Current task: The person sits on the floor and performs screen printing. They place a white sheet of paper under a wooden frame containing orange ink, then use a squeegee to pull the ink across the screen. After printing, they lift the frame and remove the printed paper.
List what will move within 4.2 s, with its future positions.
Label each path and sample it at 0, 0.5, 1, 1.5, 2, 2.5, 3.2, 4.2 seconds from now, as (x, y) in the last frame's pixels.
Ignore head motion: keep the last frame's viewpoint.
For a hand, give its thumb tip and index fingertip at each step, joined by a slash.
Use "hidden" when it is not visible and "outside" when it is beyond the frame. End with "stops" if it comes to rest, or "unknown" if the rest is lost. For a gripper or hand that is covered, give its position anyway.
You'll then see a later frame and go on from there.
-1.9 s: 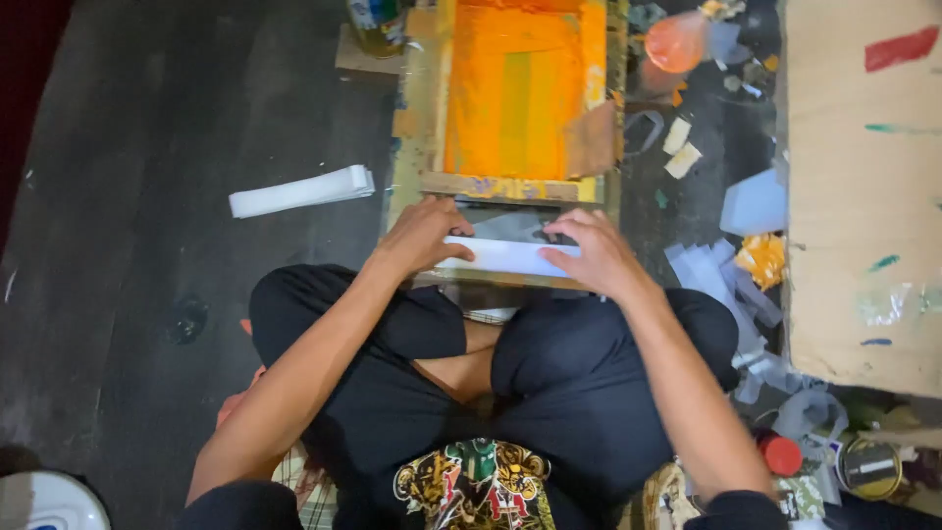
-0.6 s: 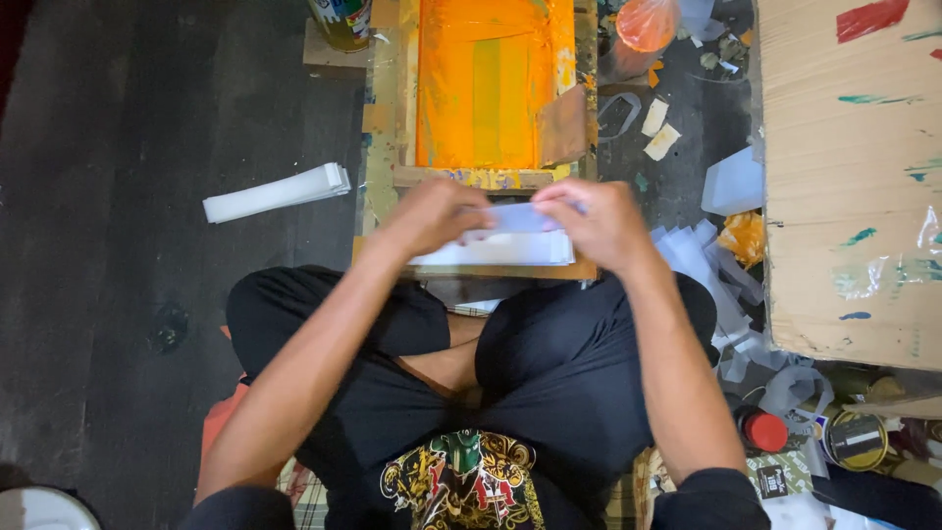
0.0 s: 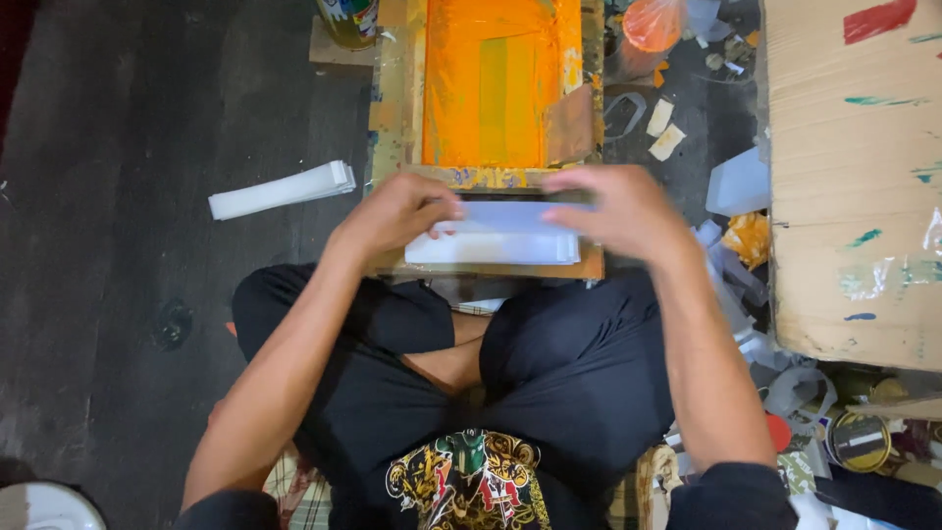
single translucent white strip: (500, 215) (485, 210) (539, 213) (534, 146) (513, 125) (492, 129) stops
wooden screen frame with orange ink: (495, 78) (495, 78) (495, 76) (505, 18) outside outside stops
left hand: (460, 209)/(471, 213) (414, 209)/(424, 209) (421, 189)/(402, 164) (408, 81)/(378, 47) (398, 40)/(372, 9) (401, 42)/(375, 10) stops
right hand: (545, 213)/(542, 188) (564, 216)/(552, 216) (612, 210)/(590, 204) (575, 180)/(574, 162) (532, 202)/(511, 177) (502, 207)/(490, 178) (508, 204)/(494, 185) (531, 216)/(512, 212)

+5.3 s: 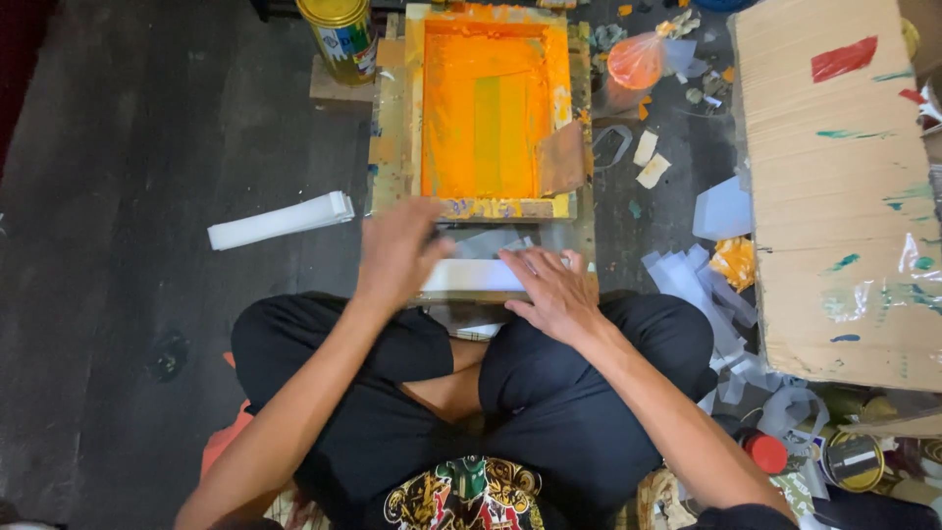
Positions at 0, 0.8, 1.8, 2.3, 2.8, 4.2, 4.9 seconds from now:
left hand: (451, 244)/(443, 206) (450, 281)/(446, 273) (479, 299)/(468, 239) (446, 272)/(439, 250) (433, 271)/(433, 258) (441, 278)/(453, 252) (438, 280)/(452, 256)
right hand: (512, 303)/(501, 255) (530, 287)/(527, 271) (517, 274)/(516, 268) (536, 276)/(536, 255) (550, 277)/(542, 253) (559, 249)/(551, 235) (542, 269)/(541, 237)

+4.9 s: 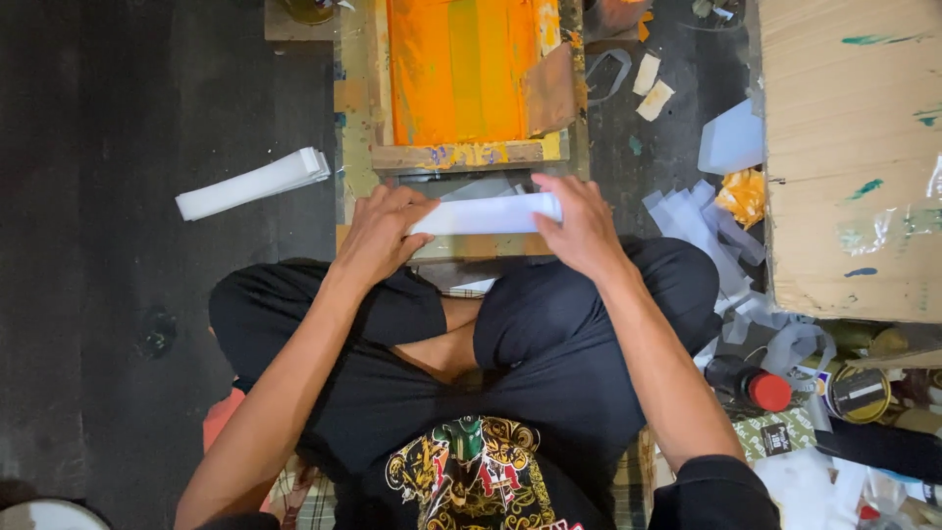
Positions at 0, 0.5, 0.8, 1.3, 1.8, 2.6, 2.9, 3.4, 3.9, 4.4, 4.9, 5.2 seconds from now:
brown wooden squeegee: (549, 90) (549, 90) (549, 90) (549, 90) (549, 90) (549, 90) (544, 81) outside (462, 104) (466, 113) (460, 6) (457, 17)
left hand: (426, 238)/(438, 211) (427, 236)/(440, 211) (428, 242)/(439, 213) (432, 244)/(440, 210) (424, 249)/(428, 204) (389, 155)/(378, 128) (386, 90)/(371, 87) (419, 26)/outside (441, 122)/(448, 99) (440, 138)/(433, 108) (421, 39)/(423, 18) (419, 32)/(426, 16)
right hand: (536, 219)/(533, 183) (541, 225)/(530, 183) (525, 237)/(517, 196) (525, 247)/(517, 206) (535, 244)/(525, 206) (564, 138)/(593, 108) (544, 90)/(566, 96) (462, 13)/outside (474, 117)/(458, 97) (495, 138)/(496, 106) (482, 39)/(494, 5) (494, 29)/(486, 11)

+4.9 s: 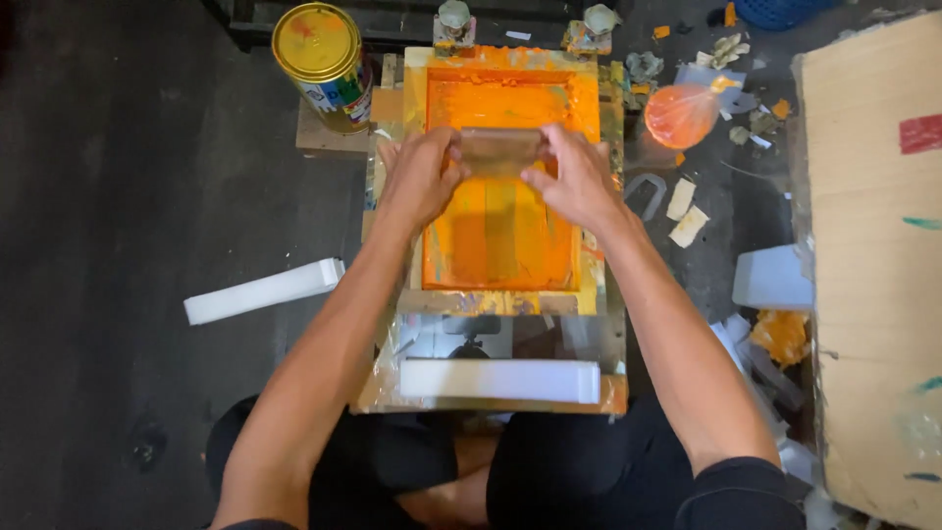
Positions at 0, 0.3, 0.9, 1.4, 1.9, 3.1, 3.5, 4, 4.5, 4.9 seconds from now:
brown wooden squeegee: (500, 150) (498, 165) (503, 273) (502, 193) (497, 146) (500, 274) (500, 274) (499, 147) (498, 221) (503, 273)
left hand: (457, 170)/(460, 151) (456, 167)/(465, 155) (461, 282)/(465, 265) (463, 217)/(464, 168) (461, 154)/(468, 137) (471, 280)/(465, 265) (467, 282)/(465, 263) (465, 173)/(462, 143) (459, 229)/(461, 212) (465, 281)/(460, 265)
right hand: (519, 175)/(534, 144) (533, 169)/(526, 155) (533, 282)/(534, 259) (525, 219)/(534, 178) (529, 158)/(526, 137) (518, 288)/(527, 268) (521, 287)/(532, 250) (520, 171)/(533, 137) (526, 226)/(521, 209) (527, 282)/(530, 260)

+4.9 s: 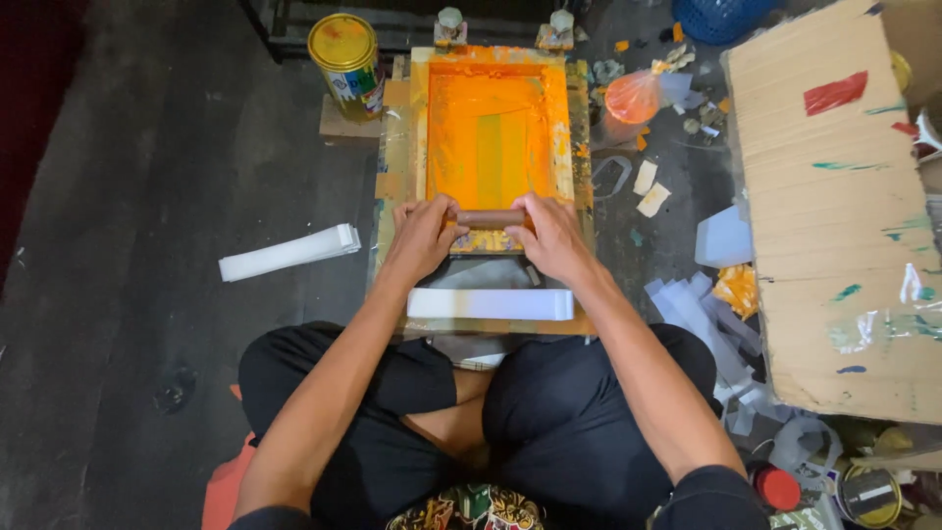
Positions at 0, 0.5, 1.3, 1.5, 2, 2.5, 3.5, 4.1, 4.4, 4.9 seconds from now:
brown wooden squeegee: (490, 219) (487, 218) (487, 219) (487, 219) (487, 217) (486, 209) (487, 195) (486, 208) (485, 208) (489, 137)
left hand: (459, 232)/(455, 217) (463, 229)/(459, 218) (461, 229)/(458, 218) (460, 230)/(458, 219) (462, 228)/(457, 217) (460, 220)/(452, 217) (459, 199)/(457, 193) (465, 222)/(455, 213) (463, 222)/(456, 213) (458, 152)/(454, 149)
right hand: (511, 230)/(512, 209) (508, 231)/(515, 212) (508, 233)/(515, 211) (508, 233)/(515, 211) (509, 231)/(515, 211) (506, 221)/(512, 199) (513, 201)/(504, 185) (507, 221)/(512, 201) (506, 222)/(512, 202) (507, 154)/(514, 133)

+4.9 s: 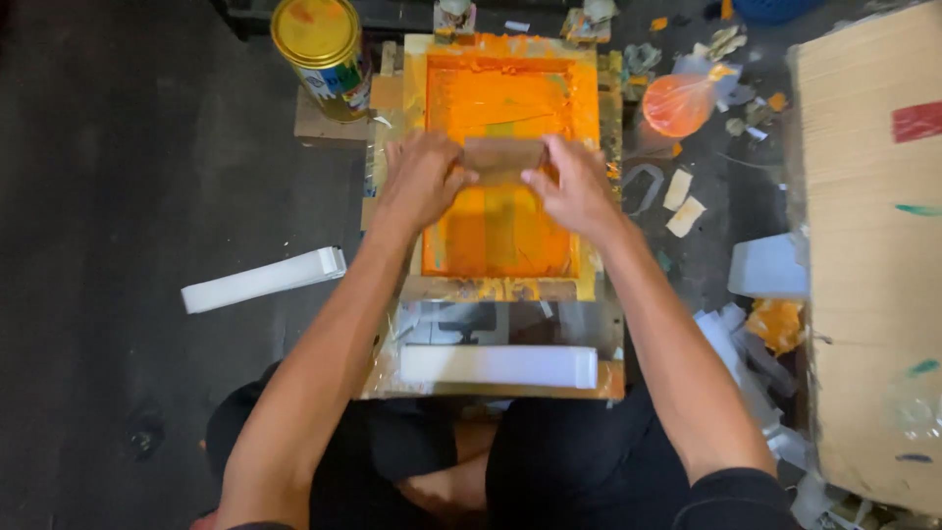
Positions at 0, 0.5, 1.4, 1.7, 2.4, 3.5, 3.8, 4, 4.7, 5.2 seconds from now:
brown wooden squeegee: (503, 158) (500, 186) (501, 246) (499, 197) (497, 203) (499, 226) (501, 135) (503, 123) (500, 253) (496, 251)
left hand: (465, 175)/(460, 170) (463, 190)/(468, 181) (469, 266)/(462, 246) (459, 210)/(462, 191) (458, 206)/(463, 193) (470, 244)/(464, 217) (468, 152)/(456, 144) (469, 127)/(468, 123) (467, 265)/(464, 244) (471, 265)/(460, 246)
right hand: (525, 179)/(534, 153) (534, 189)/(521, 176) (521, 269)/(524, 227) (517, 219)/(526, 182) (533, 207)/(522, 193) (524, 245)/(526, 206) (522, 155)/(528, 124) (523, 129)/(528, 115) (525, 274)/(526, 251) (523, 271)/(524, 246)

